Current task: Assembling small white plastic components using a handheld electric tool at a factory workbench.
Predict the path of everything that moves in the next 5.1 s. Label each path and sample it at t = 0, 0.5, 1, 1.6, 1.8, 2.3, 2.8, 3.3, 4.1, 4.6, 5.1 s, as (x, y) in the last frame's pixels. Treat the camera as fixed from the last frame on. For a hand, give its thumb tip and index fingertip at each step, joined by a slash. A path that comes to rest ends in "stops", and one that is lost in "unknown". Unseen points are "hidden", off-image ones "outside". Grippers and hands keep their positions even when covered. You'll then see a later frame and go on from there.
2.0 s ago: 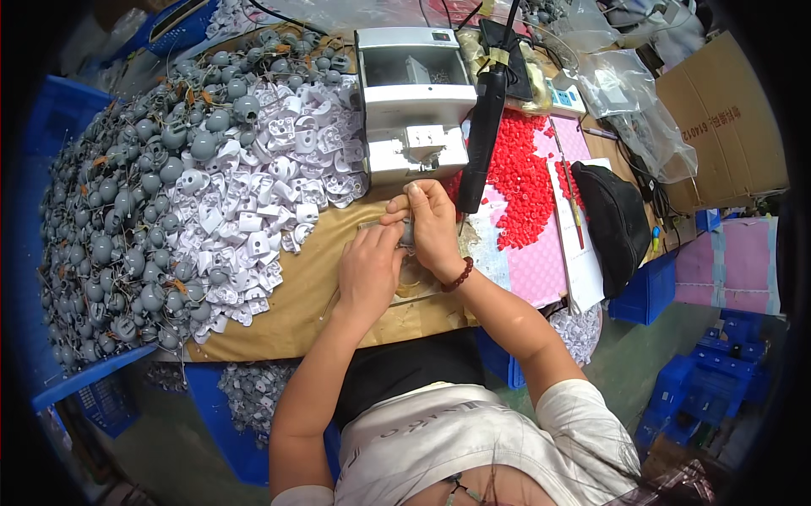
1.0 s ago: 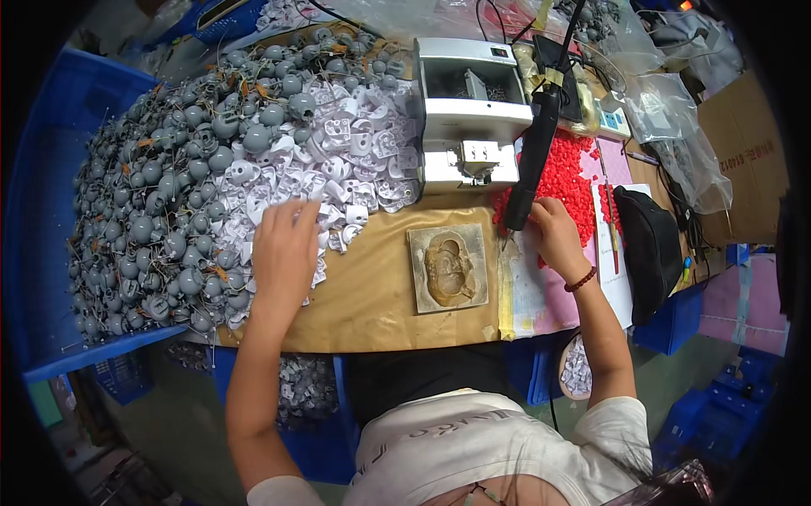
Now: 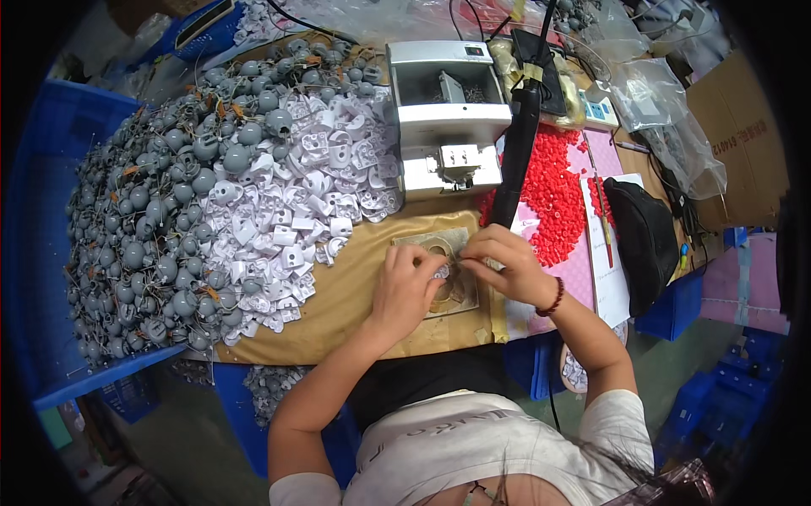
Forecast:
grey ball shell with wire: (237, 158) (234, 156) (234, 115) (392, 306) (411, 317) (415, 311) (411, 303) (409, 299) (413, 296) (401, 265) hidden
left hand: (438, 283)/(440, 262) (252, 156)/(221, 148) (274, 135)/(268, 71) (405, 313)/(405, 291) (414, 319)/(417, 300) (416, 315)/(422, 294) (411, 310)/(416, 290) (407, 307)/(413, 286) (412, 301)/(417, 281) (402, 273)/(403, 253) (425, 298)/(432, 272)
right hand: (466, 265)/(468, 256) (442, 284)/(438, 275) (478, 254)/(486, 225) (455, 301)/(439, 294) (451, 286)/(444, 277) (452, 296)/(442, 281) (453, 298)/(456, 288) (451, 297)/(451, 287) (449, 282)/(436, 273) (454, 291)/(444, 276) (473, 279)/(455, 269)

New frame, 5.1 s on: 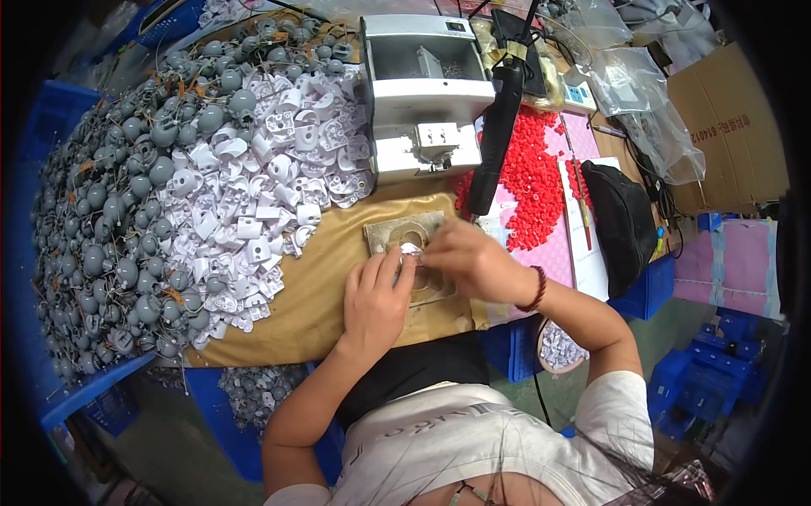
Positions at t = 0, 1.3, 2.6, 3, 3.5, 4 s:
black electric screwdriver: (497, 139) (497, 139) (607, 137) (482, 53) (511, 177) (506, 254)
left hand: (402, 287)/(408, 260) (397, 287)/(406, 264) (408, 269)/(410, 243) stops
right hand: (452, 265)/(432, 255) (434, 270)/(417, 240) (515, 134)/(568, 85) (422, 85)/(448, 54) (416, 234)/(426, 215) (419, 266)/(429, 218)

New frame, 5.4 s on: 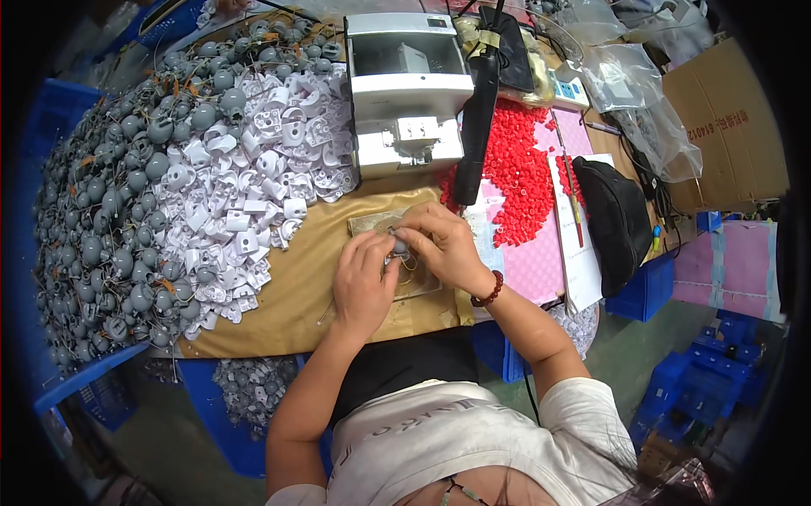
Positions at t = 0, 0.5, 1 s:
grey ball shell with wire: (400, 247) (400, 244) (325, 331)
left hand: (392, 262)/(389, 243) (392, 262)/(391, 243) (315, 352)/(312, 333)
right hand: (405, 234)/(402, 221) (401, 193)/(392, 201) (450, 215)/(447, 208)

